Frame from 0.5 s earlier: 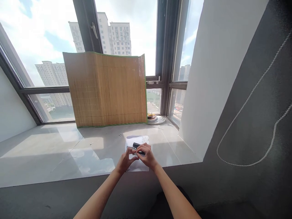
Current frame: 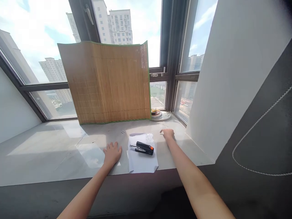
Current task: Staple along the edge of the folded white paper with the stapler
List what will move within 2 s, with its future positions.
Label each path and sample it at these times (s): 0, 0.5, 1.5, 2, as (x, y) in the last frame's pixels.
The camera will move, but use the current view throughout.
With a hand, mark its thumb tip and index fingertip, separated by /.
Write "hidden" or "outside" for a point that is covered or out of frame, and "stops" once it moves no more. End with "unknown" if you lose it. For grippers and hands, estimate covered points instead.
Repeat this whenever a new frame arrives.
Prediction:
silver staple strip: (123, 132) (123, 132) (123, 139) (125, 144)
left hand: (120, 147)/(116, 143) (119, 147)/(117, 143) (121, 139)/(123, 139) (124, 144)/(128, 142)

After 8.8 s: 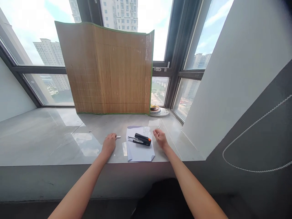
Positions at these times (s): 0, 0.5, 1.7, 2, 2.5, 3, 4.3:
black stapler with orange button: (142, 139) (142, 139) (143, 139) (144, 139) (144, 139) (144, 139) (147, 146)
silver staple strip: (118, 137) (124, 136) (134, 138) (134, 138) (135, 138) (134, 138) hidden
left hand: (116, 138)/(118, 138) (122, 136)/(125, 137) (131, 138)/(133, 139) (132, 137)/(134, 137) (132, 138)/(135, 138) (132, 139)/(135, 138) (138, 150)/(137, 141)
right hand: (153, 132)/(153, 135) (143, 142)/(141, 136) (143, 143)/(142, 137) (143, 143)/(142, 137) (143, 142)/(142, 137) (143, 142)/(142, 137) (143, 150)/(141, 143)

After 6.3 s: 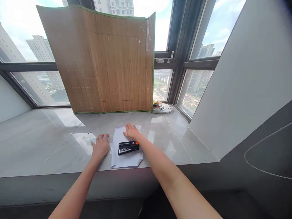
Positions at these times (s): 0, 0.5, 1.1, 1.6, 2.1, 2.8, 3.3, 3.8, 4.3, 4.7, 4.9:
black stapler with orange button: (129, 147) (129, 147) (129, 147) (129, 147) (129, 147) (129, 147) (148, 154) (149, 151) (148, 149) (134, 148) (128, 155)
folded white paper: (127, 147) (139, 145) (158, 143) (121, 147) (120, 147) (145, 147) stops
left hand: (105, 139)/(108, 136) (106, 139)/(108, 136) (106, 139)/(108, 136) (104, 139)/(108, 136) (104, 138)/(107, 137) (112, 138)/(115, 136) (135, 149)/(136, 142) (131, 148)/(134, 141) (131, 149)/(134, 143) (119, 136)/(124, 134) (121, 138)/(126, 136)
right hand: (124, 132)/(126, 125) (136, 130)/(138, 124) (152, 129)/(152, 124) (118, 132)/(119, 127) (118, 133)/(118, 131) (140, 133)/(138, 130) (148, 143)/(147, 139) (152, 147)/(155, 145) (148, 147)/(147, 138) (141, 147)/(136, 144) (136, 152)/(129, 152)

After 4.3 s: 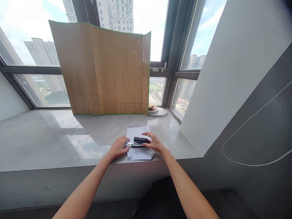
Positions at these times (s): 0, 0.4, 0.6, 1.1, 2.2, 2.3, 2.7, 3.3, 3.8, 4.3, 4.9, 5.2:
black stapler with orange button: (142, 142) (133, 141) (128, 146) (134, 140) (145, 143) (145, 143) (145, 143) (145, 143) (144, 143) (144, 140) (145, 140) (149, 137)
silver staple strip: hidden hidden hidden (122, 143) (137, 139) (149, 132) (160, 125) (158, 124) stops
left hand: (128, 146)/(130, 141) (117, 134)/(122, 133) (119, 136)/(123, 134) (122, 141)/(121, 135) (132, 132)/(132, 128) (126, 128)/(127, 127) (122, 130)/(123, 127) (122, 130)/(123, 129) (125, 134)/(127, 134) (134, 140)/(136, 141) stops
right hand: (143, 144)/(142, 137) (137, 143)/(132, 141) (132, 147)/(126, 147) (140, 142)/(135, 139) (141, 137)/(141, 139) (150, 134)/(149, 136) (161, 126)/(159, 128) (157, 131)/(155, 131) (145, 147)/(143, 137) (146, 142)/(143, 137) (147, 141)/(144, 136) (150, 136)/(148, 133)

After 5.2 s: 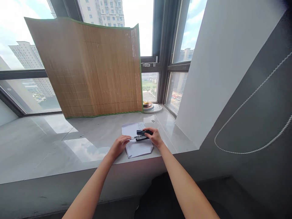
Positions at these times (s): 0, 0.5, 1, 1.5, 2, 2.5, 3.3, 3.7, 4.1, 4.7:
black stapler with orange button: (144, 135) (138, 142) (154, 130) (155, 130) (154, 129) (154, 129) (153, 130) (153, 131) (153, 130) (157, 127)
left hand: (129, 140)/(132, 141) (130, 143)/(132, 141) (128, 132)/(129, 130) (132, 125)/(133, 126) (141, 139)/(147, 134) (142, 140)/(150, 134) (143, 140)/(150, 134) (143, 140)/(150, 135) (143, 140)/(150, 134) (140, 128)/(143, 126)
right hand: (144, 134)/(142, 131) (139, 141)/(136, 138) (152, 130)/(152, 126) (153, 129)/(152, 126) (154, 129)/(149, 126) (154, 128)/(149, 125) (154, 129)/(148, 127) (154, 131)/(146, 128) (154, 131)/(147, 127) (159, 128)/(157, 121)

